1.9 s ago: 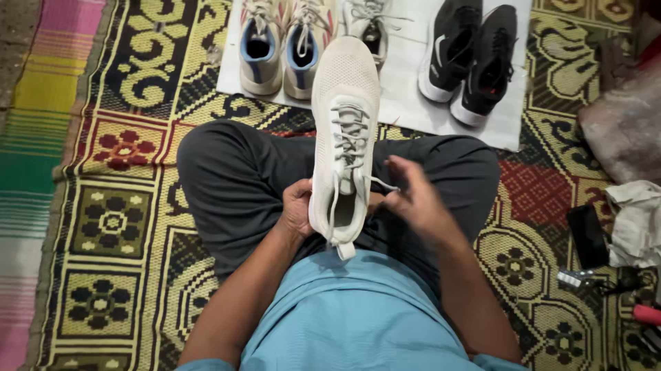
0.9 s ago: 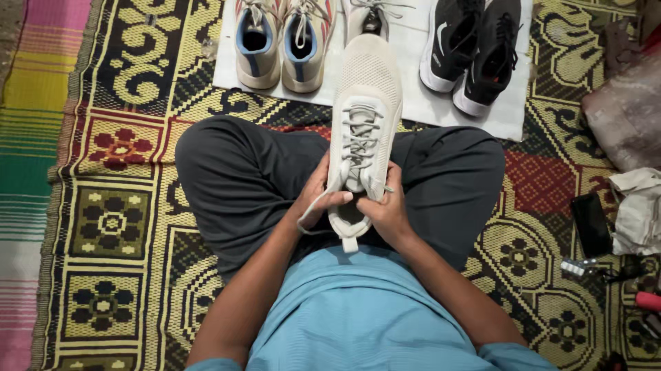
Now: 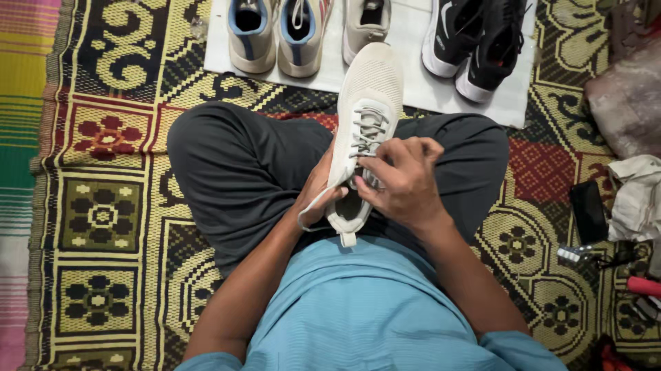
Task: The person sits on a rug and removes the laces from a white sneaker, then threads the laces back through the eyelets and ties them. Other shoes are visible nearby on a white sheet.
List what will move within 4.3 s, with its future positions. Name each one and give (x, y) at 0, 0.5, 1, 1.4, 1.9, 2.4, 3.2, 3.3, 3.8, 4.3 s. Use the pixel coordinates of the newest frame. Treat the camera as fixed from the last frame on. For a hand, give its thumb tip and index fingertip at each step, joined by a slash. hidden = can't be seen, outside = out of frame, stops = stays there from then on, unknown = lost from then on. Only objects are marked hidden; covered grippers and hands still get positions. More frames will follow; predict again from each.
white knit sneaker: (364, 139) (367, 137) (367, 146) (368, 147) (363, 148) (366, 152) stops
white shoelace: (368, 137) (371, 139) (374, 146) (377, 140) (371, 143) (378, 154) (375, 145) (375, 147) stops
left hand: (348, 192)/(342, 129) (335, 185)/(354, 148) (337, 193)/(352, 140) (339, 192)/(357, 153) (338, 189)/(355, 152) (336, 196)/(352, 148) (338, 196)/(348, 149) (338, 197)/(347, 146) (341, 200)/(346, 143) (343, 197)/(344, 139)
right hand: (358, 179)/(362, 162) (394, 157)/(395, 165) (399, 162)/(406, 143) (361, 174)/(365, 160) (370, 169)/(378, 170) (444, 138)/(447, 142) (365, 178)/(375, 162) (366, 178)/(380, 164) (363, 176)/(370, 176) (382, 180)/(391, 176)

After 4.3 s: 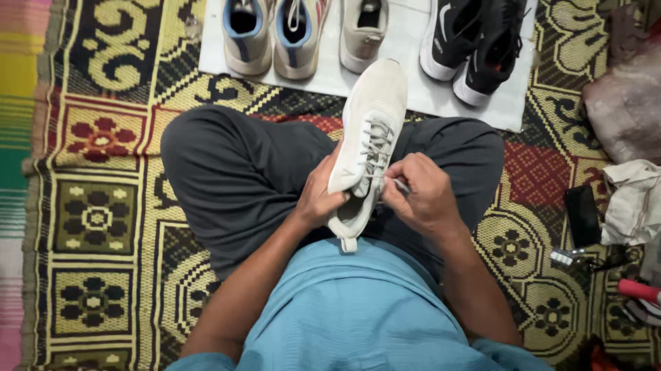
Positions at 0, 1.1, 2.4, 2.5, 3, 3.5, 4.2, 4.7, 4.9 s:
left hand: (343, 196)/(345, 137) (340, 191)/(335, 150) (346, 177)/(342, 164) (346, 177)/(341, 165) (344, 175)/(338, 161) (346, 184)/(334, 175) (361, 181)/(365, 170) (358, 187)/(360, 179) (360, 184)/(359, 178)
right hand: (382, 180)/(392, 177) (361, 185)/(372, 172) (409, 173)/(412, 174) (459, 148)/(460, 153) (538, 89)/(542, 82) (358, 196)/(391, 177) (363, 186)/(370, 181) stops

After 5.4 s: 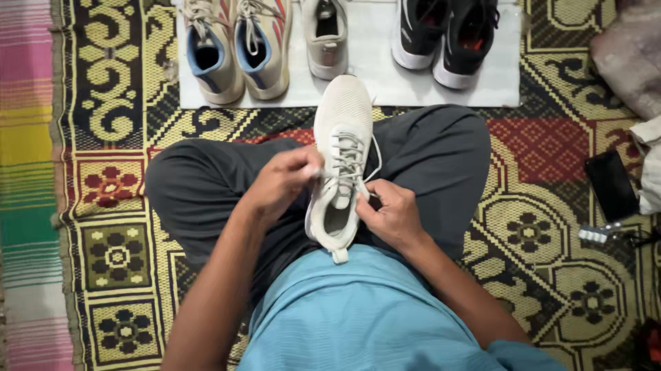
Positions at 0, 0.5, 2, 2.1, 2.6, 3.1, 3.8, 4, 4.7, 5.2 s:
white knit sneaker: (340, 163) (345, 179) (344, 171) stops
white shoelace: (347, 162) (355, 173) (351, 167) (353, 164) (355, 164) (354, 169) (352, 167) (350, 165) (354, 161) (350, 166)
left hand: (316, 173)/(317, 176) (347, 200)/(350, 187) (314, 193)/(307, 173) (349, 206)/(349, 188) (359, 203)/(358, 192) (290, 136)/(289, 132) (344, 203)/(332, 185) (339, 203)/(327, 182) (330, 197)/(331, 186) (324, 192)/(325, 186)
right hand: (358, 197)/(365, 192) (363, 200)/(369, 195) (363, 201)/(368, 196) (361, 202)/(367, 196) (362, 202)/(368, 196) (363, 202)/(369, 197) (358, 206)/(368, 199) (357, 207)/(368, 200) (345, 192)/(350, 180) (354, 185)/(357, 183)

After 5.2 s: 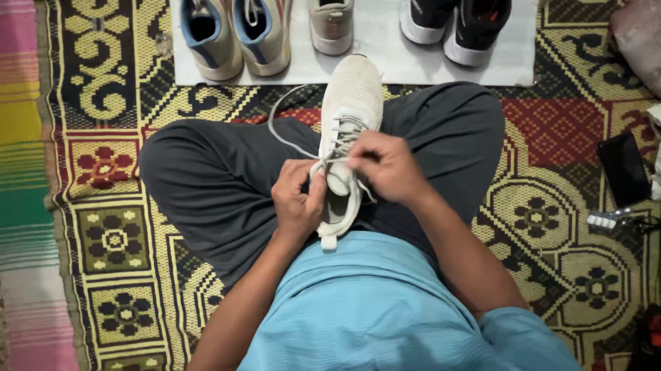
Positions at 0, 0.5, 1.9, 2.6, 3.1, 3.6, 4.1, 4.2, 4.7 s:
left hand: (319, 171)/(321, 164) (326, 173)/(325, 163) (327, 173)/(325, 163) (325, 173)/(321, 161) (318, 170)/(317, 160) (323, 172)/(315, 173) (331, 172)/(332, 158) (331, 176)/(334, 160) (356, 187)/(359, 171)
right hand: (352, 162)/(355, 161) (375, 145)/(383, 129) (337, 170)/(343, 156) (463, 109)/(476, 109) (419, 92)/(427, 73) (343, 200)/(369, 193) (364, 183)/(372, 175) (368, 181)/(373, 175) (375, 180)/(373, 178)

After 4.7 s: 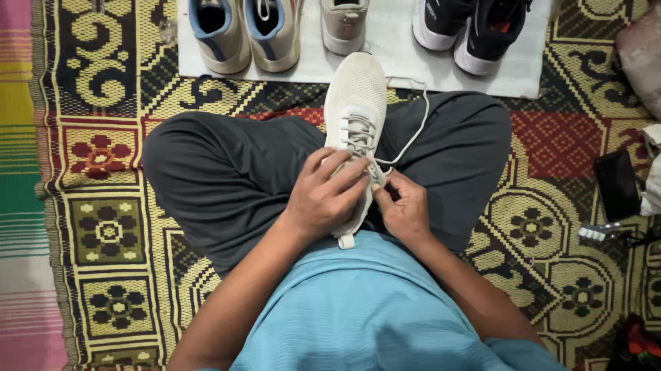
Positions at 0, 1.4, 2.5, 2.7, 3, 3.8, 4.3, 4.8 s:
left hand: (358, 191)/(363, 175) (368, 186)/(366, 175) (360, 177)/(364, 174) (336, 177)/(334, 175) (334, 175)/(340, 148) (348, 178)/(348, 173) (299, 151)/(301, 145) (350, 169)/(358, 162)

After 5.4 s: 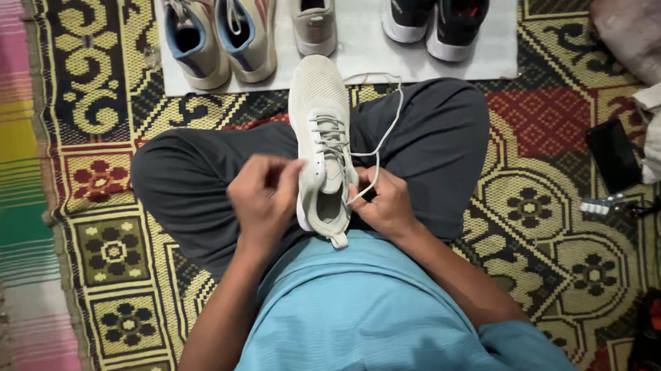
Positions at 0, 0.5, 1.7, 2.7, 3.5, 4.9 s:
left hand: (308, 170)/(296, 167) (323, 177)/(313, 166) (325, 175)/(311, 152) (336, 155)/(334, 153) (334, 165)/(338, 150) (258, 128)/(245, 122)
right hand: (347, 188)/(357, 178) (348, 198)/(357, 185) (355, 169)/(358, 161) (348, 172)/(352, 165) (348, 171)/(352, 166) (355, 165)/(358, 160)

